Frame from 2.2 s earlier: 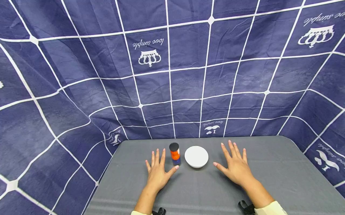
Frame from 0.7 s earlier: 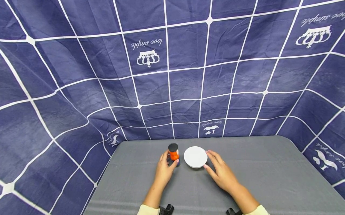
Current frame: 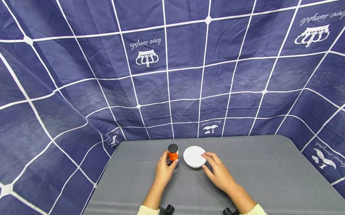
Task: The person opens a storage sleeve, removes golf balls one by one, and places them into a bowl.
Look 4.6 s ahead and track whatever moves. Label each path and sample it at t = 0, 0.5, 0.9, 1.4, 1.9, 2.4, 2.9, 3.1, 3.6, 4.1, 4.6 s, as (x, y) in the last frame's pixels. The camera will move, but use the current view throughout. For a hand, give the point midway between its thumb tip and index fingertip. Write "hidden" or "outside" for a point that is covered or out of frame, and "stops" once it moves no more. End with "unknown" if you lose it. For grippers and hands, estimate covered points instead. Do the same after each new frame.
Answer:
clear plastic ball sleeve: (174, 157) (178, 160) (183, 164) (187, 168) stops
black sleeve cap: (173, 148) (184, 152) (192, 159) (198, 164) (199, 167) (200, 167) (200, 167) (200, 167) (201, 168) (202, 166) (201, 164)
orange golf ball: (173, 153) (181, 157) (187, 161) (192, 165) (193, 168) (194, 169) (194, 169) (195, 169) (195, 169) (194, 168) (194, 166)
orange golf ball: (174, 158) (178, 162) (182, 164) (185, 168) stops
blue golf ball: (174, 162) (174, 166) (177, 169) (180, 172) stops
left hand: (172, 158) (179, 162) (183, 166) (187, 170) (187, 172) stops
right hand: (201, 163) (197, 164) (195, 164) (195, 166) (196, 169) (198, 170) (198, 170) (198, 170) (199, 171) (199, 169) (199, 167)

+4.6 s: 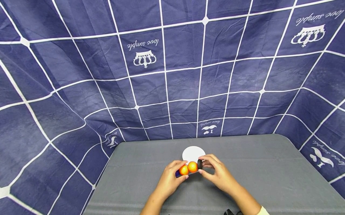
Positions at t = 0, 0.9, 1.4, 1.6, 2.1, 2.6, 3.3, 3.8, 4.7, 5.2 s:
clear plastic ball sleeve: (185, 170) (180, 166) (179, 166) (178, 165) (178, 165) (179, 166) (179, 166) (180, 166) (181, 166) (183, 167)
black sleeve cap: (200, 164) (210, 156) (217, 160) (218, 162) stops
orange golf ball: (192, 167) (186, 161) (185, 161) (184, 160) (184, 161) (185, 161) (185, 162) (186, 162) (188, 163) (190, 165)
orange golf ball: (184, 170) (179, 166) (178, 166) (177, 166) (177, 166) (178, 167) (178, 167) (178, 167) (180, 166) (181, 167)
blue golf ball: (178, 173) (173, 170) (172, 170) (171, 170) (171, 170) (173, 171) (173, 171) (173, 171) (174, 170) hidden
left hand: (186, 172) (182, 167) (180, 167) (180, 167) (179, 167) (180, 168) (180, 168) (180, 168) (182, 168) (183, 169)
right hand: (197, 168) (208, 159) (215, 162) (216, 163) (217, 166) (217, 167) (217, 162) (209, 160) (196, 167) (195, 168)

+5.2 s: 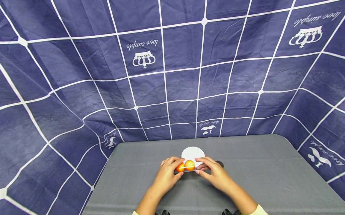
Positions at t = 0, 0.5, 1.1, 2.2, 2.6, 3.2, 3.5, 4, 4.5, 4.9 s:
clear plastic ball sleeve: (182, 167) (182, 167) (182, 167) (181, 168) (181, 168) (179, 167) (176, 165) (174, 162) (173, 160) (172, 159)
orange golf ball: (190, 165) (190, 167) (195, 168) (194, 167) (194, 166) (195, 163) (195, 161) (194, 158) (192, 156) (191, 156)
orange golf ball: (181, 167) (181, 168) (185, 168) (184, 168) (180, 168) (177, 168) (175, 165) (173, 164) (172, 161) (171, 160)
blue golf ball: hidden hidden hidden (176, 170) (175, 170) (172, 170) (170, 169) (169, 168) (167, 166) (166, 166)
left hand: (183, 169) (182, 169) (182, 169) (182, 170) (182, 170) (179, 169) (177, 167) (174, 165) (172, 161) (171, 161)
right hand: (194, 168) (194, 169) (194, 171) (194, 170) (195, 169) (194, 166) (194, 165) (193, 161) (191, 159) (189, 159)

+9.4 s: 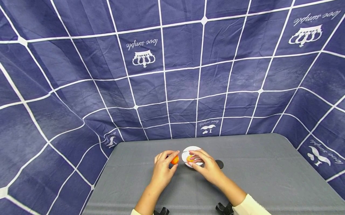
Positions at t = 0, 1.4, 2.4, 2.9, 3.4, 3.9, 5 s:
orange golf ball: (175, 159) (178, 161) (189, 162) (190, 161) (190, 161) (192, 158) (192, 159)
blue golf ball: hidden hidden (181, 162) (178, 162) hidden hidden (168, 164)

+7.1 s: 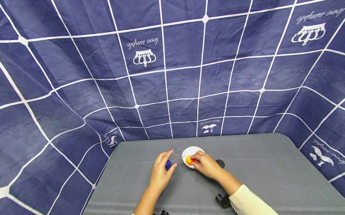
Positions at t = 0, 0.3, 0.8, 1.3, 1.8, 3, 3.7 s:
blue golf ball: (168, 164) (168, 164) (168, 163) hidden hidden (182, 160) (189, 161)

